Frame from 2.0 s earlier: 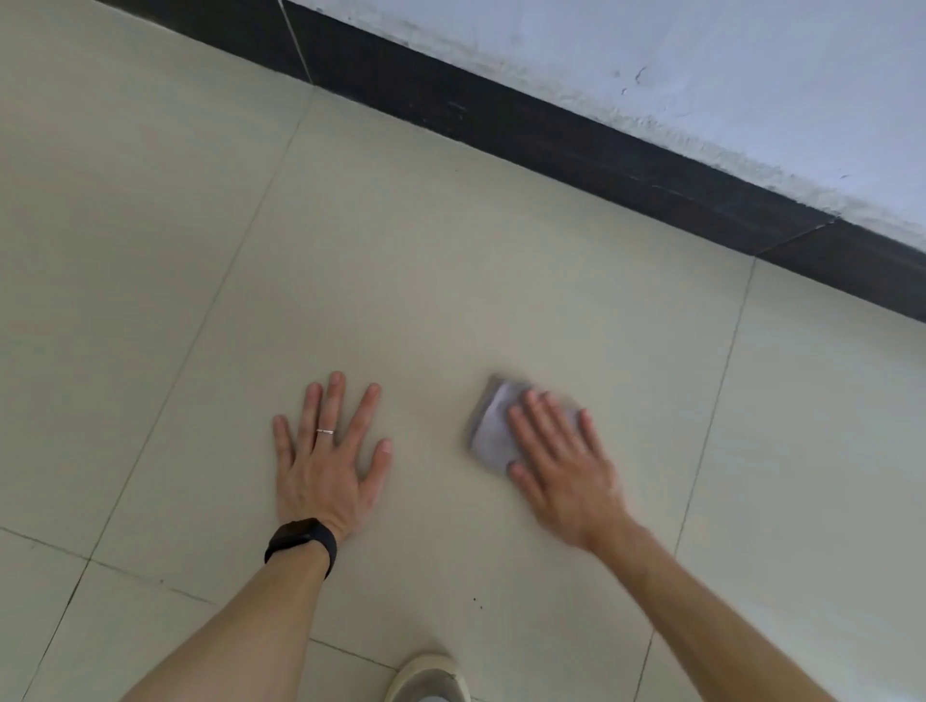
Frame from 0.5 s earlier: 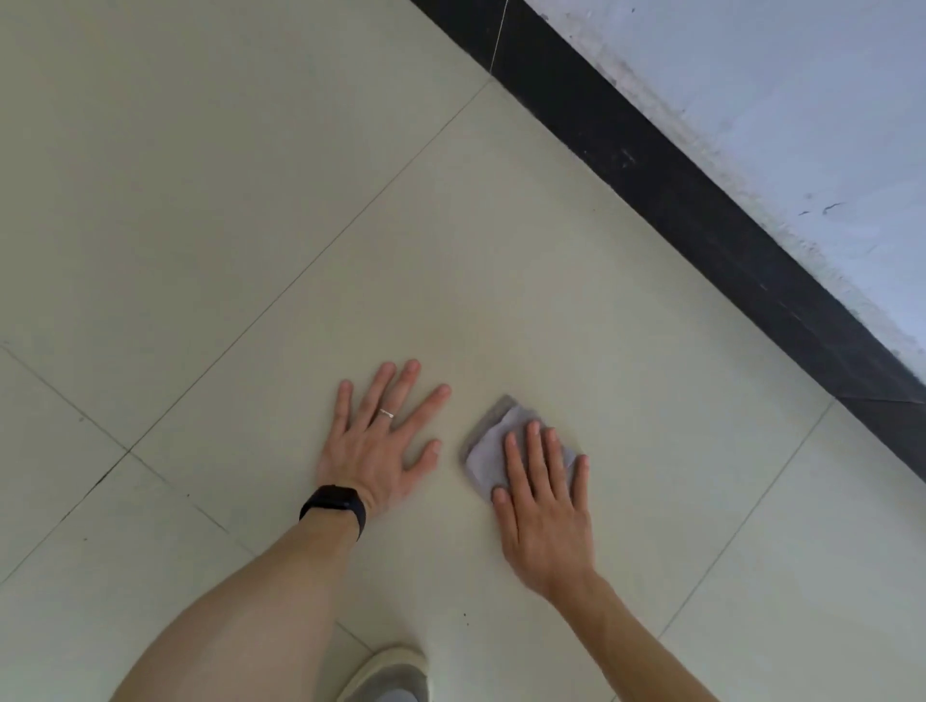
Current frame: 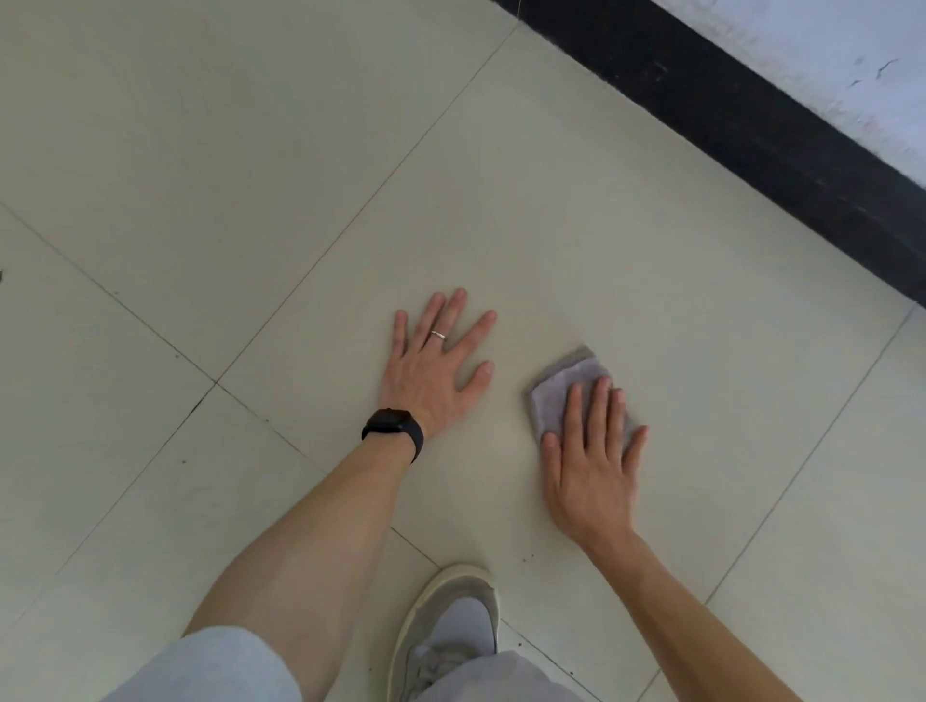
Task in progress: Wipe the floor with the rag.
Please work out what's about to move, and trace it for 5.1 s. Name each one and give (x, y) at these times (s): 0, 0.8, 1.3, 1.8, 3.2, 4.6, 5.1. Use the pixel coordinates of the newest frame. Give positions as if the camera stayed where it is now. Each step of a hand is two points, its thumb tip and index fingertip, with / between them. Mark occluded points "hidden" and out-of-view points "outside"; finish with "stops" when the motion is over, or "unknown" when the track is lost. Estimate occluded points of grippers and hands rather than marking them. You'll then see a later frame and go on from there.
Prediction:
folded gray rag: (580, 402) (509, 321) (622, 214) (656, 146) (421, 270) (344, 187) (347, 153)
left hand: (483, 364)/(486, 312) (355, 365)/(344, 329) (406, 275)/(394, 220) (404, 278)/(391, 223) (293, 206)/(255, 160) (222, 188)/(183, 148) (224, 191)/(185, 152)
right hand: (557, 434)/(585, 389) (491, 349)/(499, 302) (593, 238)/(623, 204) (618, 144)/(660, 135) (420, 308)/(407, 262) (347, 219)/(331, 178) (349, 185)/(343, 146)

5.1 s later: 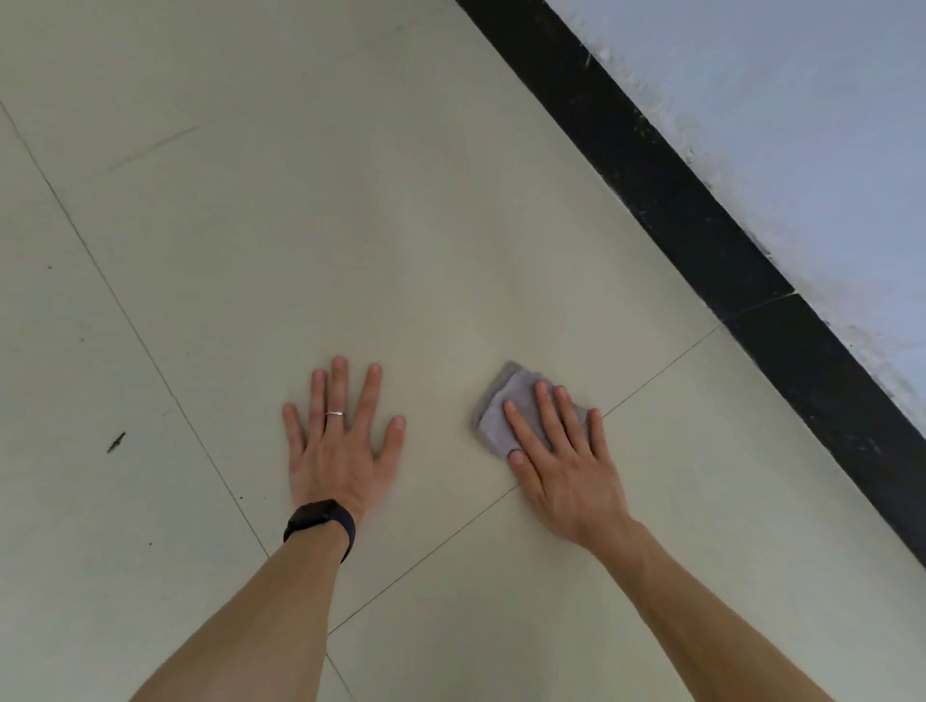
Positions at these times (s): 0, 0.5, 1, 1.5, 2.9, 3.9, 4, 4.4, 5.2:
folded gray rag: (527, 412) (721, 431) (627, 517) (538, 614) hidden (345, 443) (396, 433) (545, 365) (503, 134)
left hand: (391, 417)/(364, 366) (396, 421)/(368, 370) (393, 422)/(365, 371) (406, 589)/(403, 529) unknown
right hand: (523, 450)/(522, 400) (700, 456)/(729, 426) (604, 556)/(622, 506) (578, 675)/(539, 612) unknown

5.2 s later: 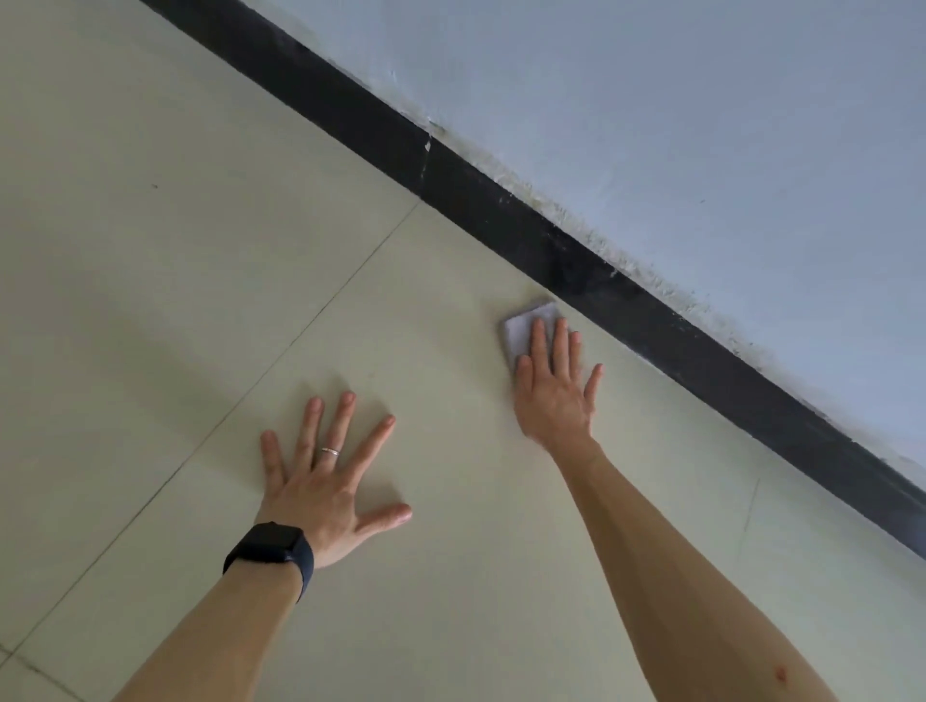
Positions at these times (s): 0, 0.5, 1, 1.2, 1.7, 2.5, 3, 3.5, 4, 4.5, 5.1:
folded gray rag: (535, 339) (361, 282) (300, 480) (448, 353) (516, 529) outside (377, 624) (273, 538) (110, 488) (143, 377) (329, 176)
left hand: (412, 506)/(383, 413) (408, 504)/(383, 411) (178, 537)/(125, 463) (189, 534)/(129, 465) (358, 615)/(353, 535) (444, 634)/(410, 555) (309, 620)/(314, 542) (94, 659)/(86, 579) outside (40, 421)/(27, 369) (48, 422)/(27, 369)
right hand: (529, 356)/(546, 321) (353, 310)/(358, 263) (310, 521)/(293, 465) (428, 377)/(452, 333) (502, 579)/(522, 513) outside (369, 688)/(369, 605) (278, 592)/(284, 512) (108, 537)/(113, 468) (151, 416)/(139, 361) (301, 194)/(340, 166)

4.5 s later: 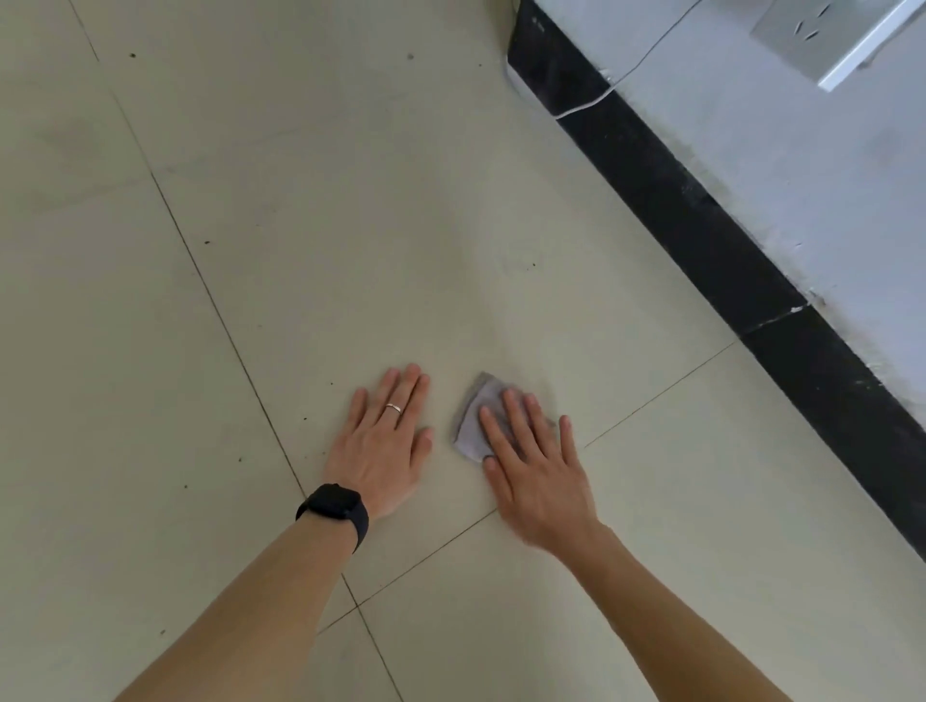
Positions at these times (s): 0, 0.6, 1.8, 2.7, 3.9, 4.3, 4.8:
folded gray rag: (499, 421) (667, 296) (374, 395) (599, 473) outside hidden hidden
left hand: (424, 428)/(416, 379) (422, 428)/(415, 378) (296, 514)/(288, 451) (462, 556)/(436, 492) outside/(402, 689) unknown
right hand: (496, 457)/(498, 406) (637, 303)/(674, 288) (374, 431)/(371, 379) (596, 512)/(608, 464) outside unknown

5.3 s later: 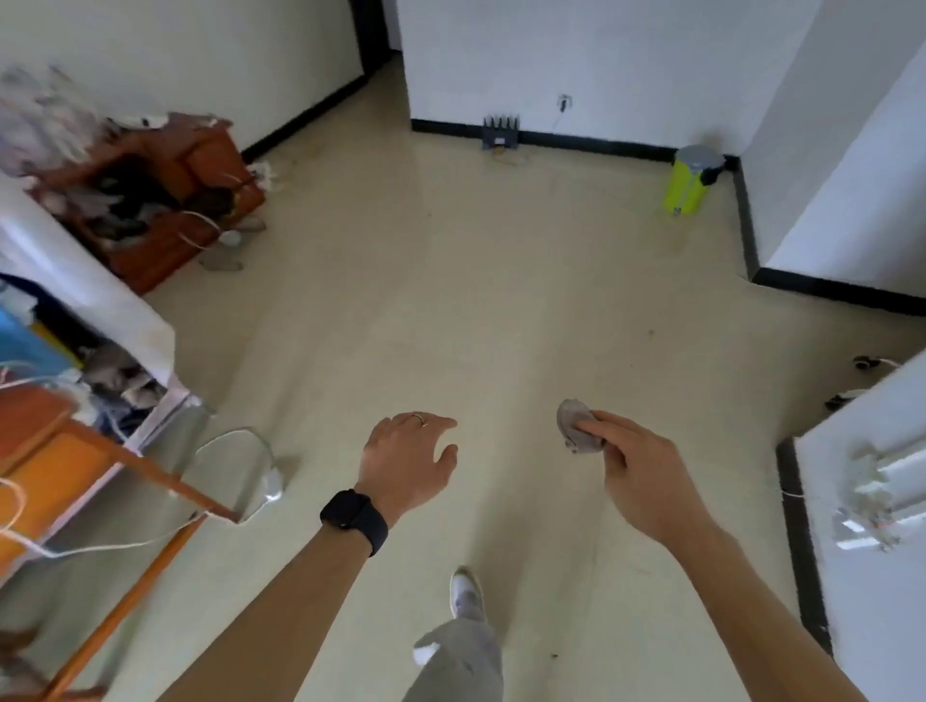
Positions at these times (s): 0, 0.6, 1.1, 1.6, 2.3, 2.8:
folded gray rag: (580, 427) outside hidden hidden outside outside
left hand: (452, 440)/(456, 415) outside unknown
right hand: (613, 451)/(576, 426) outside unknown

